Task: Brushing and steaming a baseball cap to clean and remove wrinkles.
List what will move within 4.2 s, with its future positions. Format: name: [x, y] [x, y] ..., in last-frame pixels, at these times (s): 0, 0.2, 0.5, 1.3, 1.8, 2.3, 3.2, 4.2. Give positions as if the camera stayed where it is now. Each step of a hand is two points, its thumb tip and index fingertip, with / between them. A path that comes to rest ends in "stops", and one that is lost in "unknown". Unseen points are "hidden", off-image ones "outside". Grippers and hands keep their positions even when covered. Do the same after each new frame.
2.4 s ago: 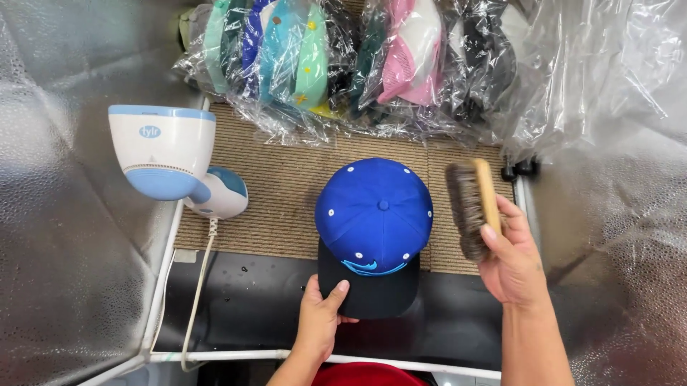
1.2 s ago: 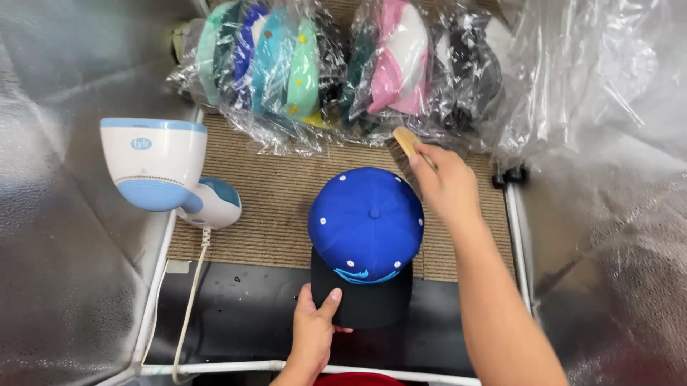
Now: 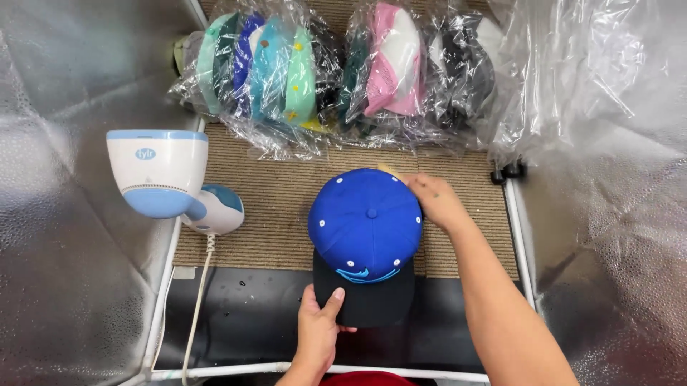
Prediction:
blue baseball cap with black brim: [365, 242] [366, 240] [368, 219] [366, 240] [373, 240] [372, 237] [361, 231] [361, 244]
wooden bristle brush: [398, 178] [437, 174] [384, 244] [365, 157] [310, 198] [277, 245] [318, 320] [358, 207]
left hand: [338, 292]/[336, 285] [334, 290]/[312, 278] [380, 271]/[364, 235] [369, 157]/[371, 147] [342, 206]/[341, 189] [323, 245]/[306, 218] [360, 309]/[356, 278] [329, 296]/[327, 285]
right hand: [411, 185]/[402, 182] [445, 179]/[455, 177] [392, 268]/[392, 244] [382, 255]/[415, 217] [387, 255]/[417, 219] [387, 250]/[416, 213] [377, 301]/[368, 270] [374, 202]/[379, 190]

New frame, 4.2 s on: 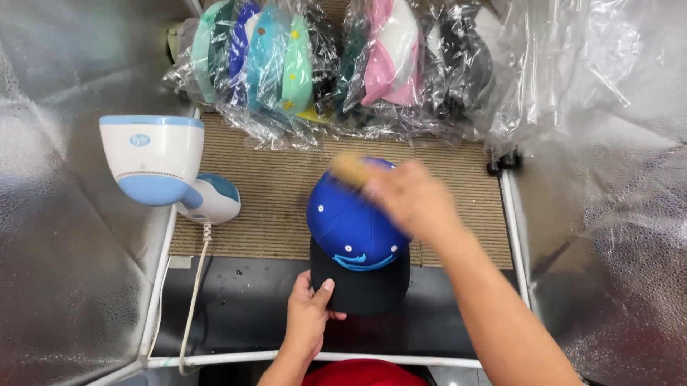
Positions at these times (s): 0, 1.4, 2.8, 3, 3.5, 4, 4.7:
blue baseball cap with black brim: [360, 232] [358, 219] [364, 221] [366, 225] [362, 220] [366, 218] [367, 159]
wooden bristle brush: [361, 179] [438, 255] [479, 245] stops
left hand: [328, 283]/[326, 272] [314, 272]/[325, 266] [320, 217]/[309, 225] [321, 216]/[311, 226] [327, 172]/[319, 176] [334, 182]/[331, 167] [327, 144]/[314, 152]
right hand: [374, 188]/[378, 176] [439, 277]/[445, 265] [409, 220]/[409, 226] [408, 217]/[407, 224] [407, 176]/[400, 179] [399, 191]/[406, 173] [403, 143]/[418, 144]

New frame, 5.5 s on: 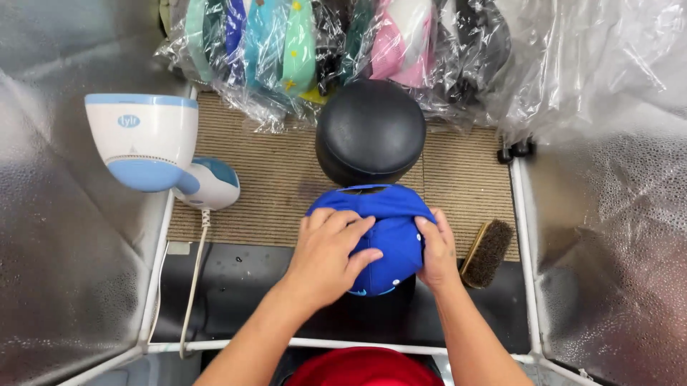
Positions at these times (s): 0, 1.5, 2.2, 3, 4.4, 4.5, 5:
blue baseball cap with black brim: [372, 244] [376, 255] [374, 276] [368, 265] [366, 275] stops
left hand: [380, 253]/[375, 220] [368, 225]/[360, 225] [375, 205]/[354, 231] [312, 244]/[326, 238] [304, 254]/[309, 234] [293, 252]/[304, 229] [307, 263]/[288, 220]
right hand: [419, 215]/[417, 220] [420, 229]/[419, 207] [439, 224]/[407, 223] [420, 230]/[399, 214] [420, 231]/[414, 213] [421, 232]/[412, 215] [424, 240]/[407, 233]

